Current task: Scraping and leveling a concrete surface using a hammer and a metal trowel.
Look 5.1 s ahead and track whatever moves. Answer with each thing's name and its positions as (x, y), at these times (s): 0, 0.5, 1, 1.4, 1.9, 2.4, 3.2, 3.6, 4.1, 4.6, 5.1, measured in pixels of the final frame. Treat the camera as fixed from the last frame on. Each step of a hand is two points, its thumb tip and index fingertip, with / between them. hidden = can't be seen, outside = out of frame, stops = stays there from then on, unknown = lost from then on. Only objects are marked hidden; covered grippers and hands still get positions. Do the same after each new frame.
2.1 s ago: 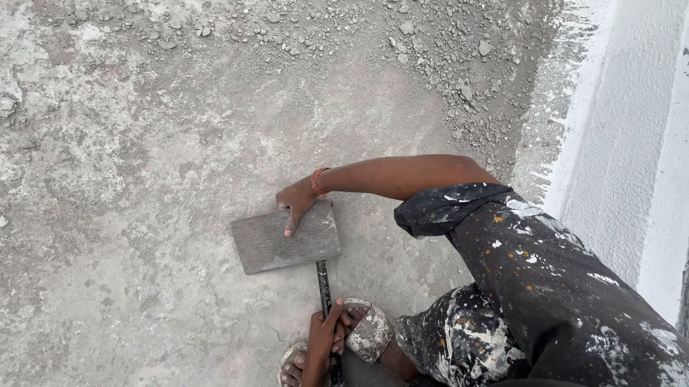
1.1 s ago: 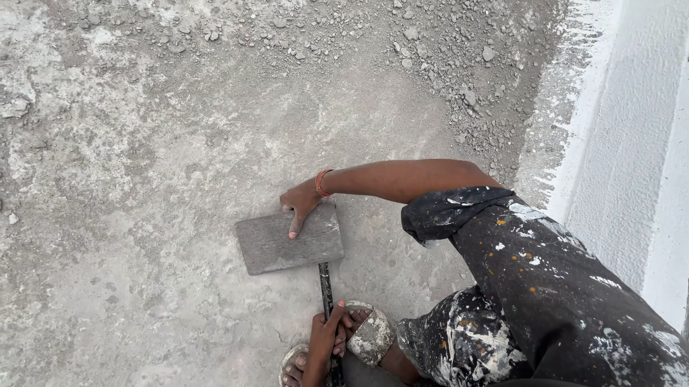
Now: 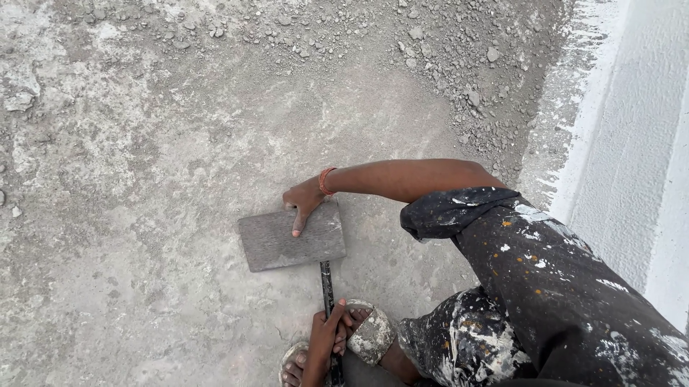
flat rectangular metal trowel blade: (292, 236) (291, 237) (291, 236) (292, 236) (291, 236) (290, 236) (288, 238) (247, 261) stops
right hand: (298, 237)/(309, 214) (298, 237)/(309, 218) (298, 237)/(308, 219) (298, 238)/(306, 221) (297, 237)/(304, 221) (296, 237)/(303, 220) (293, 237)/(304, 216) (258, 214)/(233, 179) (253, 278)/(212, 242) (261, 278)/(221, 248) (259, 277)/(225, 242)

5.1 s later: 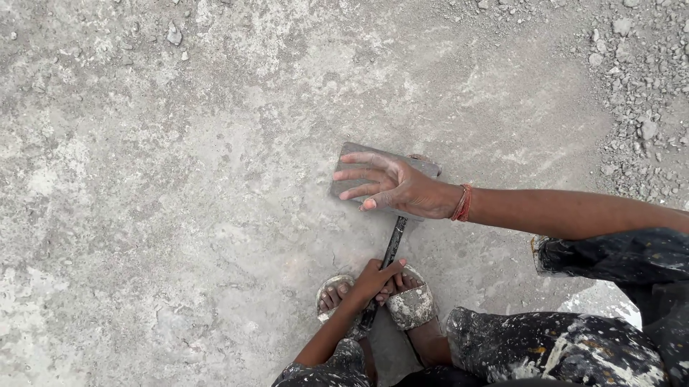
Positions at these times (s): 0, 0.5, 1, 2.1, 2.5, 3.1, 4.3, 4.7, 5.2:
claw hammer with black handle: (394, 242) (394, 242) (396, 242) (394, 242) (394, 241) (393, 243) (317, 179) (305, 183) (264, 172)
flat rectangular metal trowel blade: (384, 181) (384, 181) (384, 181) (384, 181) (384, 181) (380, 183) (431, 53) stops
left hand: (402, 260)/(396, 283) (402, 259)/(396, 284) (404, 260)/(397, 285) (402, 259)/(397, 283) (402, 258)/(397, 283) (401, 260)/(394, 285) (300, 225)/(311, 257) (296, 226)/(309, 257) (275, 222)/(299, 247)
right hand: (367, 203)/(343, 160) (371, 200)/(343, 162) (368, 208)/(341, 172) (376, 200)/(342, 169) (376, 198)/(344, 168) (395, 222)/(372, 177) (439, 95)/(436, 80) (434, 88)/(436, 84) (436, 87)/(432, 69)

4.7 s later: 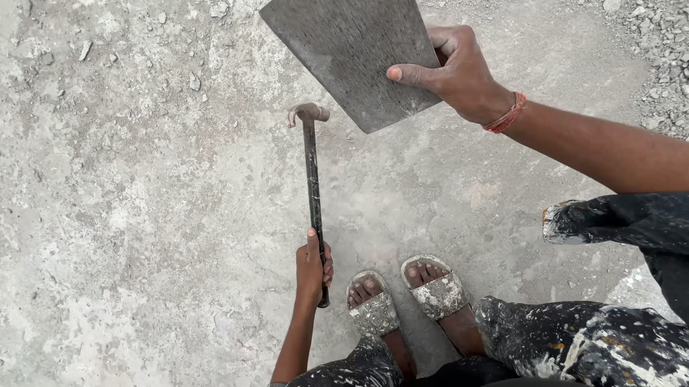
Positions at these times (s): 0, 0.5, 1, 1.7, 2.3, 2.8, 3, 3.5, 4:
claw hammer with black handle: (313, 191) (273, 186) (302, 187) (322, 187) (261, 191) (288, 199) (292, 198) (240, 200) (211, 206)
flat rectangular metal trowel blade: (355, 52) (357, 52) (363, 58) (359, 58) (365, 73) (373, 62) (365, 71) (395, 152) (346, 134)
left hand: (309, 231)/(326, 260) (288, 230)/(314, 251) (310, 235)/(329, 257) (318, 221)/(338, 247) (284, 237)/(305, 254) (291, 240)/(306, 264) (293, 236)/(315, 257) (271, 250)/(301, 258) (257, 253)/(292, 256)
right hand: (397, 81)/(403, 76) (397, 81)/(394, 64) (401, 89)/(403, 77) (402, 89)/(403, 77) (398, 101)/(396, 85) (401, 86)/(401, 75) (401, 103)/(400, 90) (407, 153)/(404, 138) (359, 144)/(357, 127)

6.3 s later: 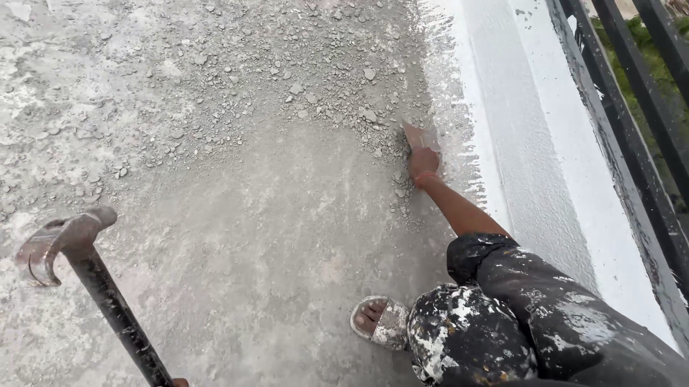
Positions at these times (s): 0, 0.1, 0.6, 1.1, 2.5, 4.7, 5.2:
claw hammer with black handle: hidden (126, 312) (181, 322) (192, 313) (313, 248) (323, 252) (295, 261)
flat rectangular metal trowel blade: (415, 140) (404, 145) (396, 240) (359, 103) (400, 74) hidden hidden
right hand: (416, 155)/(422, 155) (409, 152)/(418, 153) (412, 232)/(409, 232) (371, 119)/(383, 118) (408, 68)/(415, 62) unknown

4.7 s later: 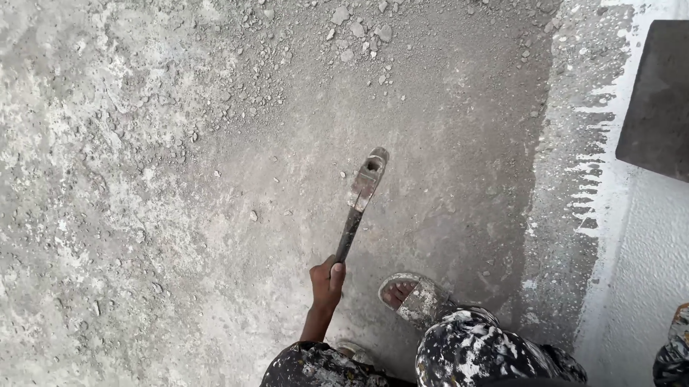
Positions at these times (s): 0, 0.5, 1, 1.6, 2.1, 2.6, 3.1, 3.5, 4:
claw hammer with black handle: (351, 228) (326, 231) (352, 223) (324, 206) (332, 225) (355, 141) (388, 242) (401, 243) (398, 237)
flat rectangular metal trowel blade: hidden hidden (687, 110) (672, 96) (680, 95) (686, 103) outside outside outside
left hand: (339, 263)/(340, 277) (325, 265)/(331, 277) (334, 264)/(336, 277) (322, 252)/(328, 268) (319, 270)/(319, 283) (336, 190)/(330, 209) (359, 265)/(347, 276) (377, 264)/(368, 276) (370, 267)/(362, 281)

